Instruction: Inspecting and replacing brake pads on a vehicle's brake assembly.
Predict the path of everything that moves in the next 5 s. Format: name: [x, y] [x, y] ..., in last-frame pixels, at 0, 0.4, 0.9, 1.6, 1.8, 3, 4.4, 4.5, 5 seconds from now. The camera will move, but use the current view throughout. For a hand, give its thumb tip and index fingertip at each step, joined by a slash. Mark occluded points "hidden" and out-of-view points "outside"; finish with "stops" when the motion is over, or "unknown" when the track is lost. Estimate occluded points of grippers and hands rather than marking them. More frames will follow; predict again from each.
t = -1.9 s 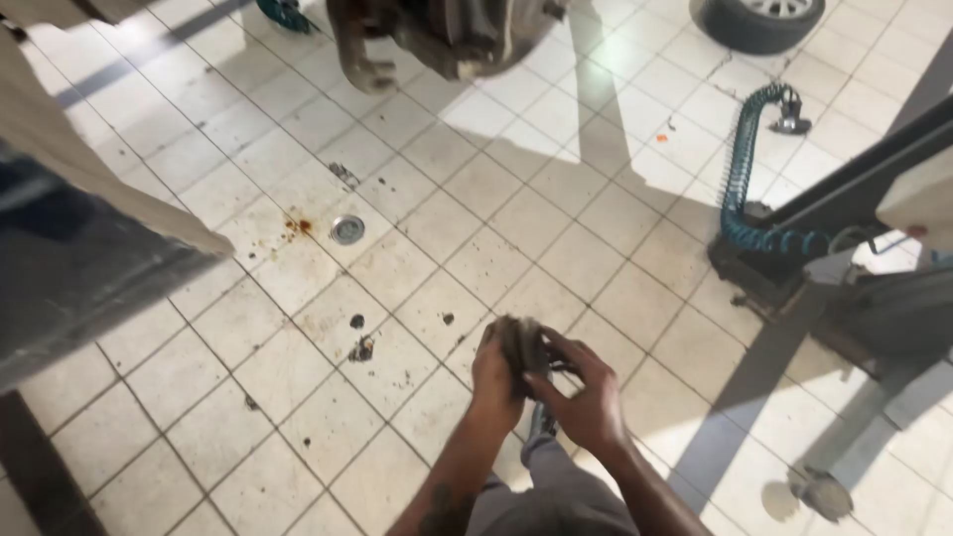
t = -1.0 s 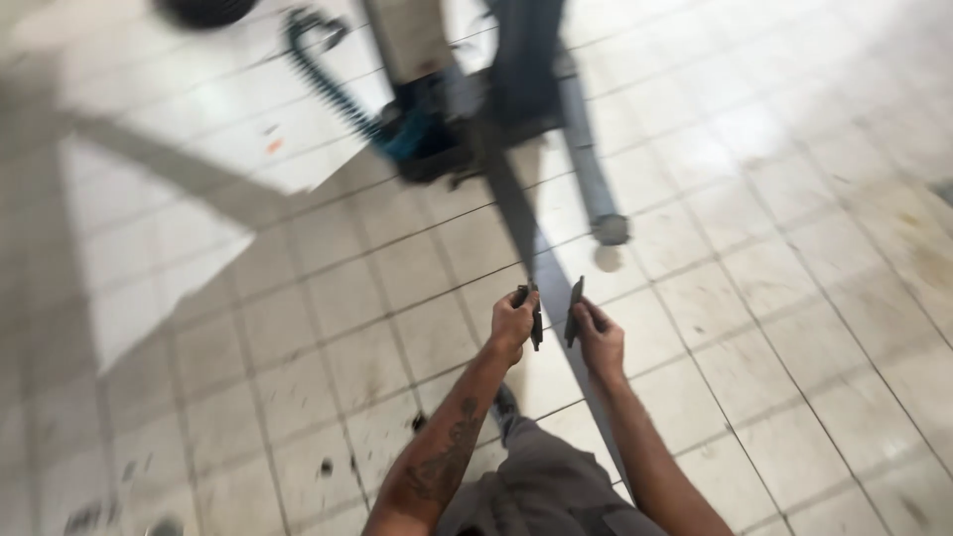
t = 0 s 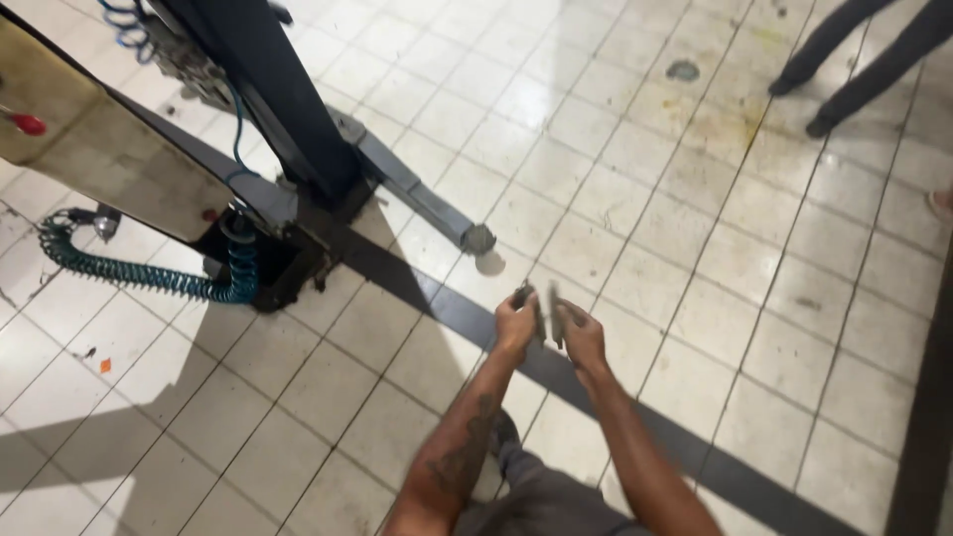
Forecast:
brake pad with metal wear clip: [535, 314] [530, 307] [529, 310] [507, 306] [509, 311] [488, 307] [482, 317] [471, 302] [456, 306]
dark brake pad: [554, 314] [549, 308] [541, 313] [529, 293] [524, 302] [539, 290] [496, 311] [493, 306] [488, 324]
left hand: [540, 293]/[535, 290] [534, 292]/[530, 287] [522, 288]/[520, 290] [491, 278]/[486, 278] [488, 282]/[485, 281] [466, 290]/[476, 288] [456, 293]/[479, 296] [456, 296]/[476, 293] [438, 286]/[456, 289]
right hand: [560, 309]/[556, 302] [554, 303]/[549, 296] [545, 307]/[542, 299] [533, 285]/[529, 280] [526, 294]/[518, 290] [561, 275]/[533, 272] [499, 319]/[493, 306] [491, 309]/[483, 291] [490, 335]/[477, 315]

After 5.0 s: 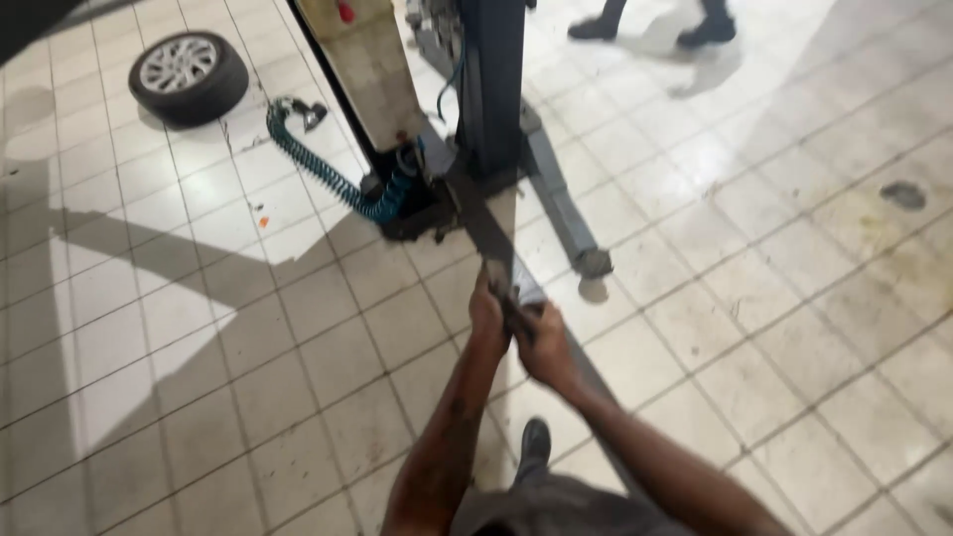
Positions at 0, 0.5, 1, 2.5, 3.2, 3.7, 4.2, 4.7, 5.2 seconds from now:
dark brake pad: [515, 313] [508, 309] [521, 283] [508, 278] [504, 296] [516, 296] [515, 285] [500, 296] [495, 296]
left hand: [490, 266]/[504, 275] [484, 281]/[501, 275] [490, 270]/[513, 270] [484, 291]/[501, 277] [477, 288]/[497, 275] [485, 278]/[498, 279] [476, 269]/[493, 280] [482, 276]/[495, 283] [479, 276]/[483, 277]
right hand: [513, 323]/[510, 301] [504, 318]/[501, 299] [516, 308]/[520, 299] [507, 307]/[509, 301] [497, 314]/[500, 314] [525, 276]/[519, 264] [509, 288]/[505, 272] [501, 291]/[495, 285] [504, 283]/[497, 283]

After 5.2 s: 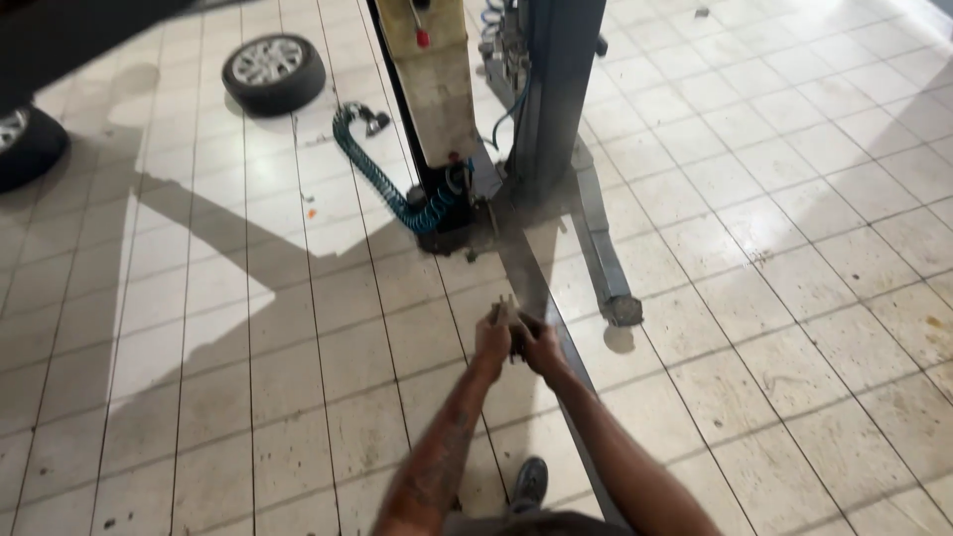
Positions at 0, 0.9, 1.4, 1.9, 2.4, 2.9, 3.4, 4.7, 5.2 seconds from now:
brake pad with metal wear clip: [505, 326] [499, 325] [492, 330] [451, 356] outside outside outside outside hidden
dark brake pad: [517, 328] [511, 326] [503, 330] [492, 321] outside outside outside outside hidden
left hand: [504, 304]/[508, 306] [498, 306]/[499, 304] [485, 311]/[495, 310] [420, 344]/[430, 326] outside outside outside outside unknown
right hand: [528, 316]/[521, 315] [515, 321]/[511, 308] [513, 315]/[503, 303] [501, 305]/[481, 303] outside outside outside unknown

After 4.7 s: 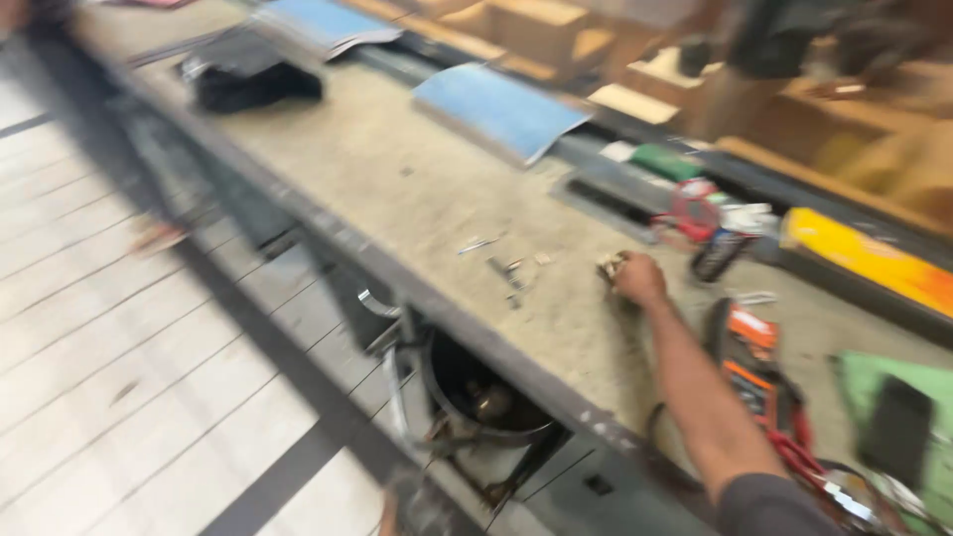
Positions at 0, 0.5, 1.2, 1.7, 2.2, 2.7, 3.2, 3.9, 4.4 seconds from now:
brake pad with metal wear clip: [410, 503] [414, 465] [394, 513] [407, 515] [382, 523] outside outside outside outside
dark brake pad: [426, 503] [423, 452] [405, 500] [422, 508] [391, 510] outside [386, 531] outside outside
dirty off-white rag: [612, 272] [430, 521] [441, 454] [365, 517] [423, 526] [441, 495] outside [434, 437] outside
left hand: [402, 506]/[430, 491] [390, 462]/[424, 440] [347, 509]/[388, 478] [387, 502]/[404, 472] [352, 514]/[374, 488] [362, 526]/[400, 502] outside/[382, 504] outside/[400, 508] outside/[378, 501]
right hand: [614, 267]/[618, 253] [447, 504]/[433, 494] [466, 421]/[467, 425] [397, 493]/[382, 482] [437, 524]/[431, 480] [434, 467]/[435, 461] outside [454, 439]/[437, 446] outside

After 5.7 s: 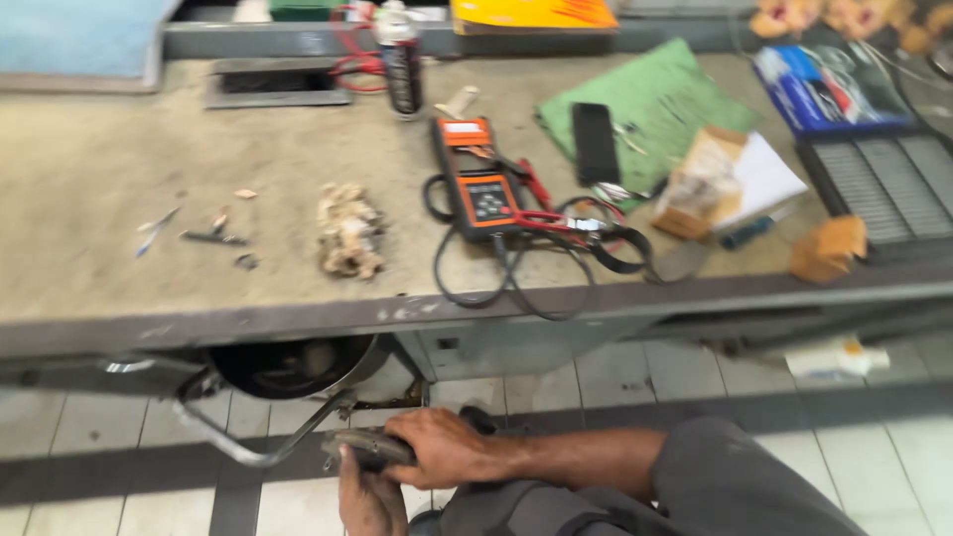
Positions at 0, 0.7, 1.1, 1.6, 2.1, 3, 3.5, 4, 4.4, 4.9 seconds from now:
brake pad with metal wear clip: [362, 454] [413, 494] outside outside outside hidden hidden hidden hidden hidden
dark brake pad: [377, 444] [415, 479] outside outside outside hidden hidden hidden hidden hidden
left hand: [341, 455]/[364, 428] [383, 481]/[380, 460] outside outside outside unknown
right hand: [390, 484]/[392, 446] [441, 482]/[423, 464] outside outside outside unknown

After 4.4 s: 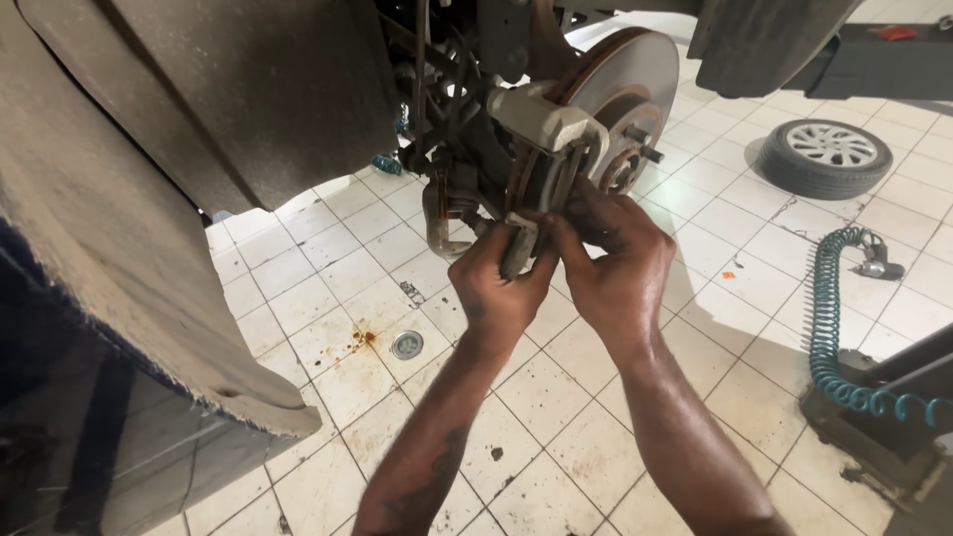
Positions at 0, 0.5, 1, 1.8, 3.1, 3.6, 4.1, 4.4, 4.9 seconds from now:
brake pad with metal wear clip: [518, 247] [516, 229] [519, 218] [480, 217] [494, 205] [482, 208] [491, 205] stops
dark brake pad: [564, 182] [558, 184] [559, 189] [546, 191] [555, 203] [537, 199] [544, 199] stops
left hand: [552, 235]/[532, 221] [549, 227]/[532, 213] [563, 238]/[538, 212] [546, 234]/[490, 199] [561, 232]/[509, 199] [541, 233]/[496, 209] [546, 229]/[504, 205] stops
right hand: [559, 220]/[577, 175] [557, 219]/[573, 183] [542, 264]/[559, 230] [529, 253]/[551, 216] [546, 251]/[561, 232] [525, 266]/[542, 247] [532, 268]/[546, 246] [533, 257]/[550, 229] [550, 257]/[559, 229]

